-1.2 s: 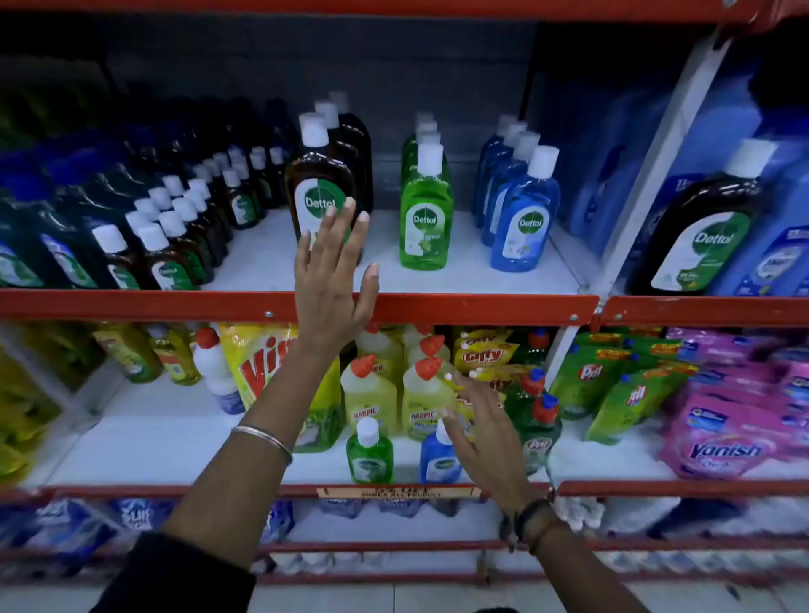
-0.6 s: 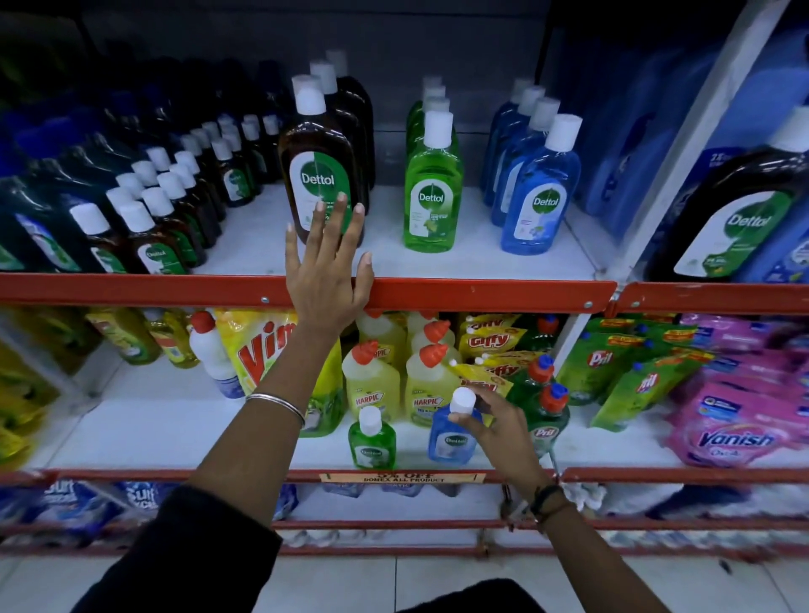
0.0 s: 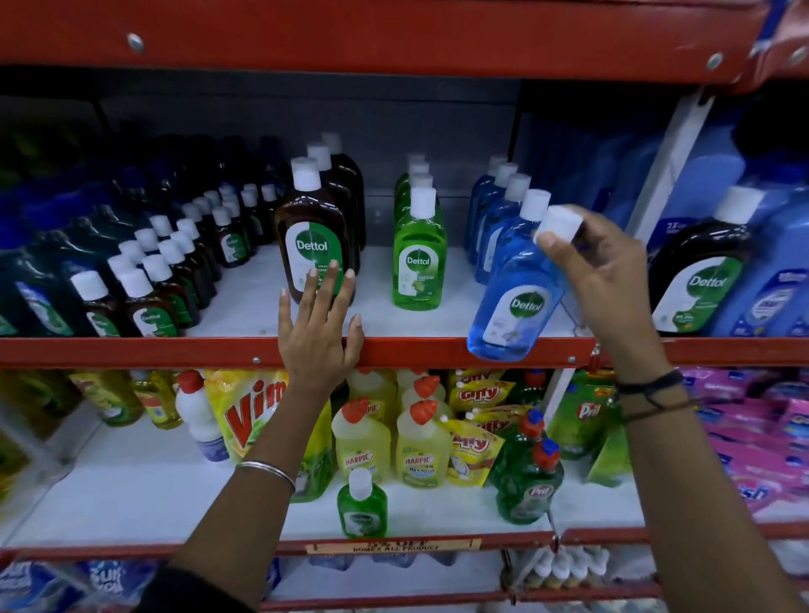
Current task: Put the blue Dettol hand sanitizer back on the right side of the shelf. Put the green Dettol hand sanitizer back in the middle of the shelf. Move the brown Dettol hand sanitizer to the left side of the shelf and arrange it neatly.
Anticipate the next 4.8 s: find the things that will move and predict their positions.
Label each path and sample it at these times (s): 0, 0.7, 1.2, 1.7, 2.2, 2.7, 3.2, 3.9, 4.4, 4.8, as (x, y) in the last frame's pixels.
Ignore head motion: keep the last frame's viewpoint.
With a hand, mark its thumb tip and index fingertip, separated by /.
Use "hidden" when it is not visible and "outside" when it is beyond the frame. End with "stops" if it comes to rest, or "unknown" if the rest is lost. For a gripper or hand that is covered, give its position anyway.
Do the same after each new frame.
blue Dettol bottle: (520, 297) (526, 280) stops
green Dettol bottle: (362, 507) (362, 507) (362, 507) (359, 506) (398, 359) (424, 277) stops
large brown Dettol bottle: (702, 272) (702, 272) (702, 272) (702, 272) (702, 272) (702, 272) (702, 272) (697, 270) (723, 264) (584, 243)
left hand: (353, 310)/(344, 267) (351, 310)/(343, 267) (322, 301)/(309, 258) (321, 305)/(309, 261) (320, 307)/(310, 261) (321, 308)/(311, 263) (321, 308)/(311, 264) (319, 310)/(308, 267) (320, 311)/(308, 268) (286, 303)/(268, 257)
right hand: (541, 233)/(543, 215) (536, 232)/(539, 217) (444, 384)/(444, 363) (354, 498)/(357, 473) (407, 310)/(420, 273) (427, 225)/(437, 200) (433, 236)/(453, 200) (648, 271)/(760, 261) (659, 263)/(805, 252) (509, 247)/(658, 208)

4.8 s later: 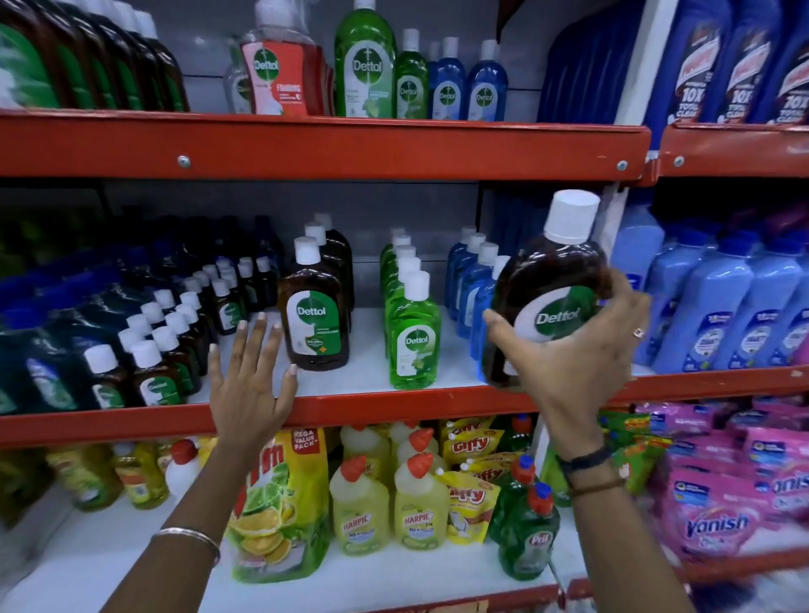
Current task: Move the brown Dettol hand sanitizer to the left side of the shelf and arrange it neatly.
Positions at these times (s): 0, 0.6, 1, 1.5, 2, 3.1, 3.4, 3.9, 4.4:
large brown Dettol bottle: (549, 301) (319, 314) (309, 327) (302, 330) (301, 327) (309, 330) stops
left hand: (290, 365)/(273, 323) (263, 373)/(249, 331) (265, 375)/(255, 334) (247, 340)/(261, 307) (236, 337)/(260, 305) (374, 324)/(389, 304) (422, 332)/(432, 303) (502, 312)/(502, 297) (500, 314)/(499, 299)
right hand: (490, 306)/(600, 272) (270, 318)/(362, 286) (259, 330)/(348, 306) (354, 327)/(347, 318) (355, 334)/(340, 320) (469, 327)/(436, 316) (546, 340)/(530, 308) (592, 319)/(535, 304) (596, 324)/(548, 313)

